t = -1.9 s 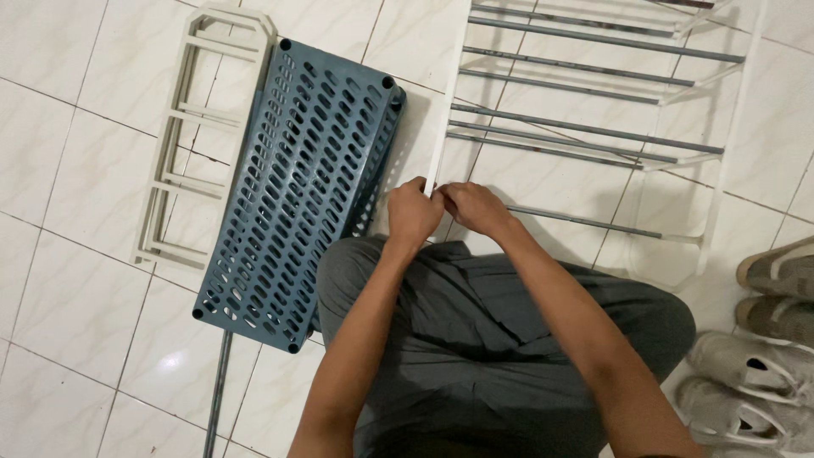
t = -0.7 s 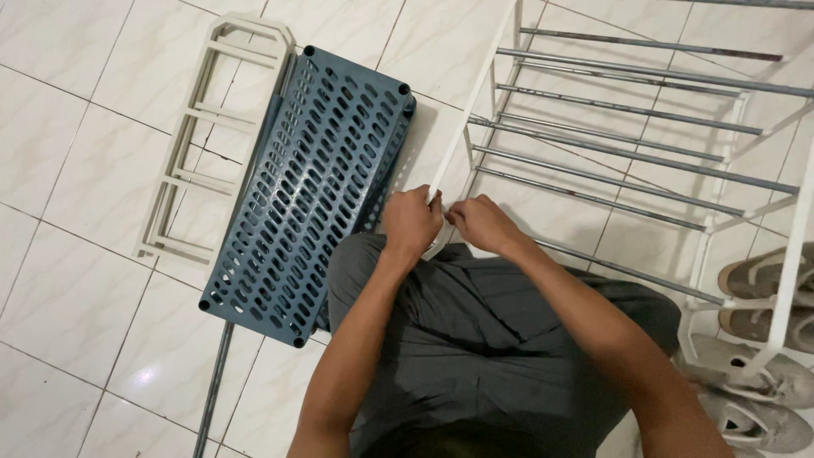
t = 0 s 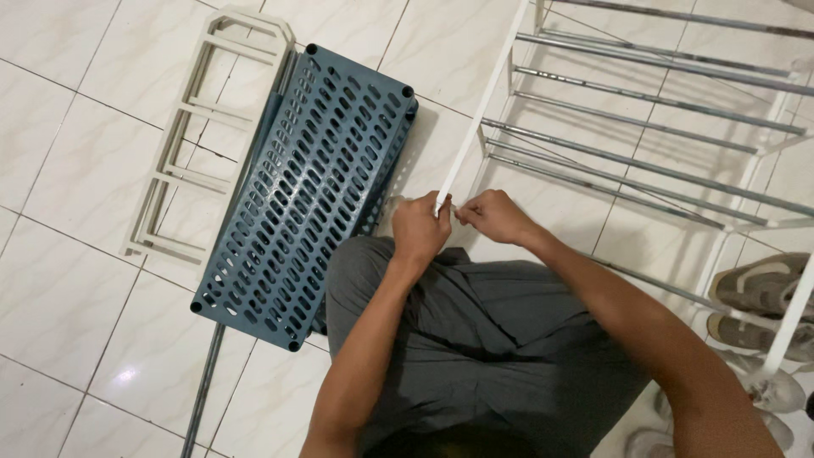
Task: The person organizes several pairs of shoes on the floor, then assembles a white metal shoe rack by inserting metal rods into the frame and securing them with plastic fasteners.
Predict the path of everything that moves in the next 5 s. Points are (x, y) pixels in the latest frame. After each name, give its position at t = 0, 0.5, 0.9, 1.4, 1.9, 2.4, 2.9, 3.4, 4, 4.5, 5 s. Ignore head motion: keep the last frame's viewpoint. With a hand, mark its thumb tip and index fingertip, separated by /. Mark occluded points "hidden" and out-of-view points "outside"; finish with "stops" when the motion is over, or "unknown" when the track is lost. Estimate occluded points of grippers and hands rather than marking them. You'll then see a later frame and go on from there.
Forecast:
white shoe rack frame with gray rods: (636, 146) (640, 140) (644, 134) (634, 119) (631, 122) (632, 132) (616, 121) (599, 114) (599, 117) (584, 122) (571, 124)
gray metal rod: (595, 262) (599, 254) (606, 247) (595, 232) (593, 234) (587, 248) (570, 238) (558, 233) (562, 242) (550, 236) (548, 240)
left hand: (447, 195)/(443, 195) (449, 197)/(445, 196) (449, 191)/(447, 189) (445, 192)/(443, 190) (448, 191)/(442, 194) (447, 195)/(444, 189) (453, 196)/(449, 180) (442, 184)/(445, 202) (438, 213)/(439, 225) (430, 198)/(438, 204) (420, 207)/(420, 220)
right hand: (459, 211)/(466, 222) (460, 213)/(465, 223) (467, 212)/(478, 209) (468, 212)/(469, 204) (465, 210)/(476, 206) (463, 209)/(468, 217) (461, 202)/(460, 203) (452, 209)/(452, 209) (446, 223)/(444, 228) (445, 218)/(443, 221) (428, 229)/(439, 232)

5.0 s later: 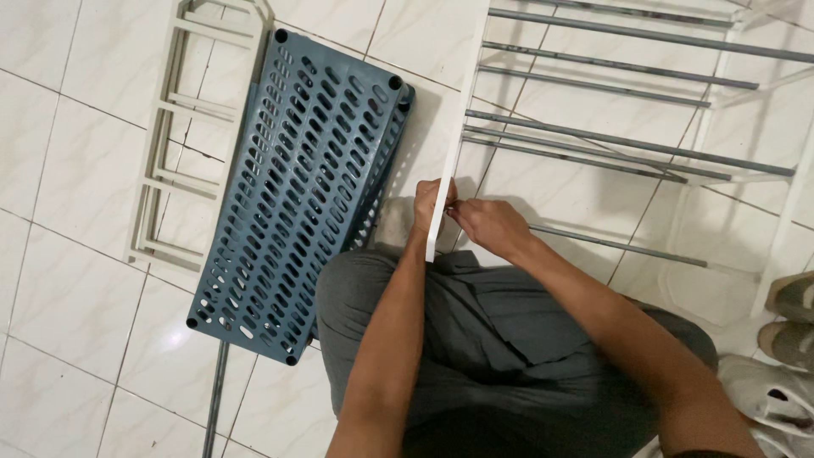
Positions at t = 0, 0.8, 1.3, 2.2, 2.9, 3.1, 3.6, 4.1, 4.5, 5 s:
white shoe rack frame with gray rods: (621, 108) (730, 143) (764, 150) (718, 117) (696, 119) (699, 117) (697, 114) (692, 114) (686, 106) (660, 110)
gray metal rod: (579, 235) (647, 265) (683, 271) (611, 215) (594, 223) (586, 221) (592, 210) (589, 219) (592, 217) (589, 210)
left hand: (445, 189)/(445, 203) (522, 205)/(528, 173) (563, 240)/(573, 215) (715, 271)/(728, 251) (732, 266)/(720, 266) (716, 267)/(700, 264) (705, 262)/(708, 262) (715, 267)/(706, 261) (713, 266)/(702, 262) (690, 251)/(705, 247)
right hand: (451, 214)/(462, 217) (537, 222)/(531, 216) (573, 231)/(568, 222) (775, 268)/(764, 265) (769, 264)/(776, 259) (767, 267)/(763, 261) (771, 270)/(762, 266) (775, 273)/(768, 269) stops

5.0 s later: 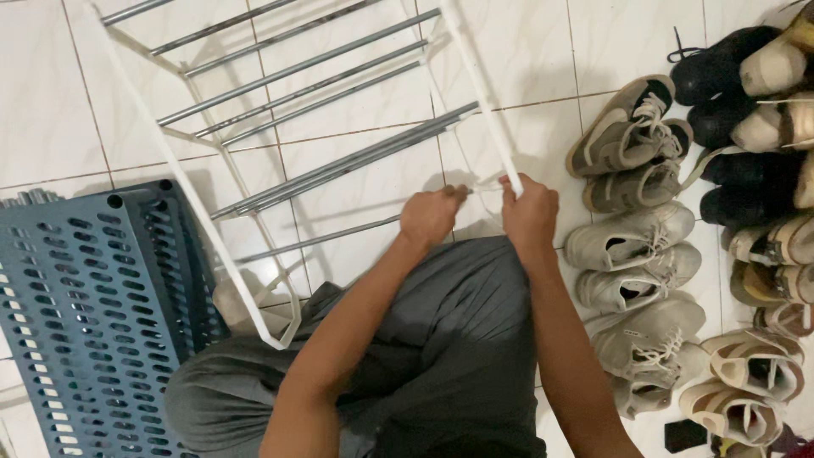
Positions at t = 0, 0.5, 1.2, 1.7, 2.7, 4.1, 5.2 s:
white shoe rack frame with gray rods: (324, 121) (350, 98) (350, 98) (350, 98) (350, 98) (350, 98) (295, 140)
gray metal rod: (351, 230) (359, 230) outside outside outside outside outside
gray metal rod: (343, 160) (343, 160) (343, 160) (343, 160) (343, 160) (343, 160) (266, 202)
left hand: (451, 200)/(462, 187) (488, 228)/(484, 218) outside outside outside outside (158, 282)/(133, 271)
right hand: (507, 184)/(504, 180) (525, 198)/(552, 171) outside outside outside outside (172, 258)/(170, 250)

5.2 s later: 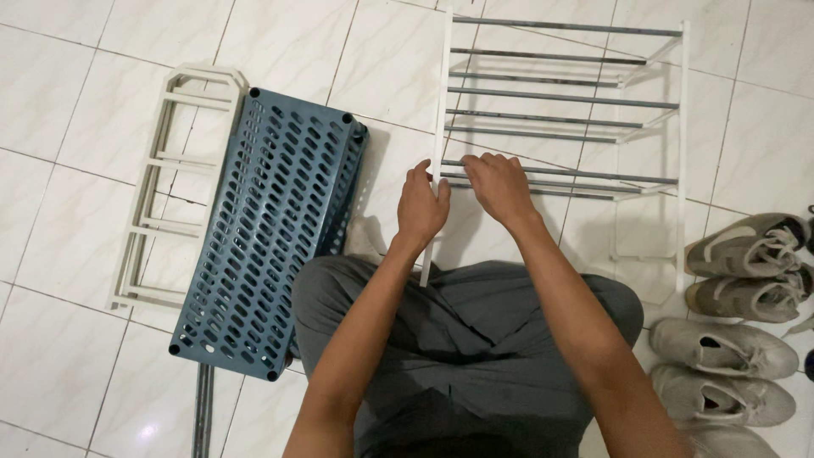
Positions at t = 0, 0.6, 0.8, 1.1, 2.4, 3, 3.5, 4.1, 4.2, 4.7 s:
white shoe rack frame with gray rods: (560, 140) (576, 156) (580, 159) (582, 162) (595, 159) (608, 173) (560, 155) (522, 164) (524, 163) (542, 160)
gray metal rod: (560, 172) (572, 192) (575, 194) (570, 203) (575, 205) (583, 209) (562, 191) (508, 201) (501, 207) (500, 211)
left hand: (443, 181)/(428, 162) (452, 167)/(445, 159) (450, 167)/(443, 158) (448, 163)/(444, 160) (452, 153)/(449, 151) (457, 156)/(459, 150) (468, 157)/(471, 132) (633, 239)/(631, 233) (631, 236)/(629, 237) (647, 241)/(638, 244)
right hand: (468, 170)/(465, 163) (457, 174)/(457, 171) (457, 173)/(457, 176) (460, 177)/(457, 163) (461, 169)/(469, 159) (483, 156)/(480, 163) (577, 169)/(586, 149) (652, 244)/(656, 232) (655, 244)/(657, 231) (668, 249)/(673, 235)

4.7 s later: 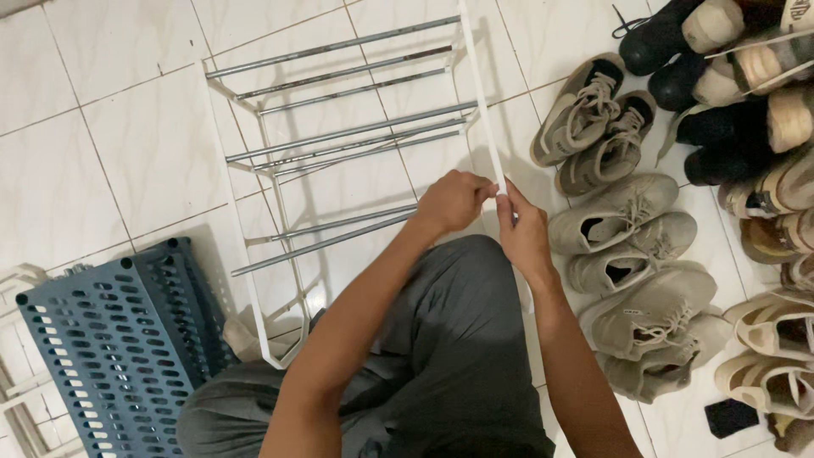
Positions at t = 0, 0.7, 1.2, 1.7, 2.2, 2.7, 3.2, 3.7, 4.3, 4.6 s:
white shoe rack frame with gray rods: (362, 165) (379, 169) (379, 169) (379, 169) (379, 169) (379, 169) (379, 169) (416, 166) (411, 163) (429, 168)
gray metal rod: (364, 232) (252, 333) outside outside outside outside outside stops
gray metal rod: (390, 211) (390, 211) (390, 211) (390, 211) (390, 211) (390, 211) (390, 211) (390, 211) (390, 211) (424, 217)
left hand: (489, 190)/(487, 194) (385, 278)/(361, 263) outside outside outside outside (283, 416)/(262, 406) (319, 359)/(312, 328) (386, 330)/(390, 316) (421, 263)/(416, 245)
right hand: (502, 196)/(502, 175) (404, 274)/(395, 255) outside outside outside outside (299, 419)/(287, 401) (447, 254)/(429, 236) (432, 224)/(421, 222) (446, 213)/(439, 205)

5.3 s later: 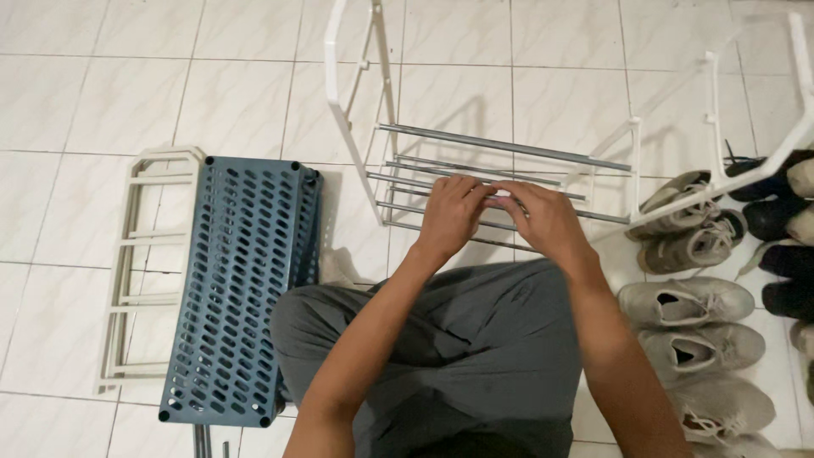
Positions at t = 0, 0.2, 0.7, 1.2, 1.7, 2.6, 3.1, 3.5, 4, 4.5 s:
white shoe rack frame with gray rods: (509, 165) (511, 163) (503, 157) (507, 163) (507, 159) (506, 148) (510, 155) (516, 160) (510, 170) (510, 173)
gray metal rod: (499, 197) (506, 193) (505, 150) (507, 146) (508, 138) (498, 124) (501, 131) (515, 136) (505, 139) (511, 151)
left hand: (489, 199)/(496, 184) (435, 196)/(437, 182) (363, 147)/(372, 137) (360, 144)/(377, 133) (355, 143)/(378, 137) (354, 139)/(376, 124) (353, 137)/(373, 123) (351, 143)/(376, 130) (350, 145)/(367, 132) (348, 157)/(367, 145)
right hand: (498, 198)/(498, 183) (503, 195)/(504, 188) (477, 160)/(467, 145) (381, 157)/(386, 156) (375, 160)/(379, 156) (383, 153)/(395, 155) (377, 156)/(379, 154) (374, 160)/(383, 166) (372, 165)/(381, 154) (370, 178)/(387, 174)

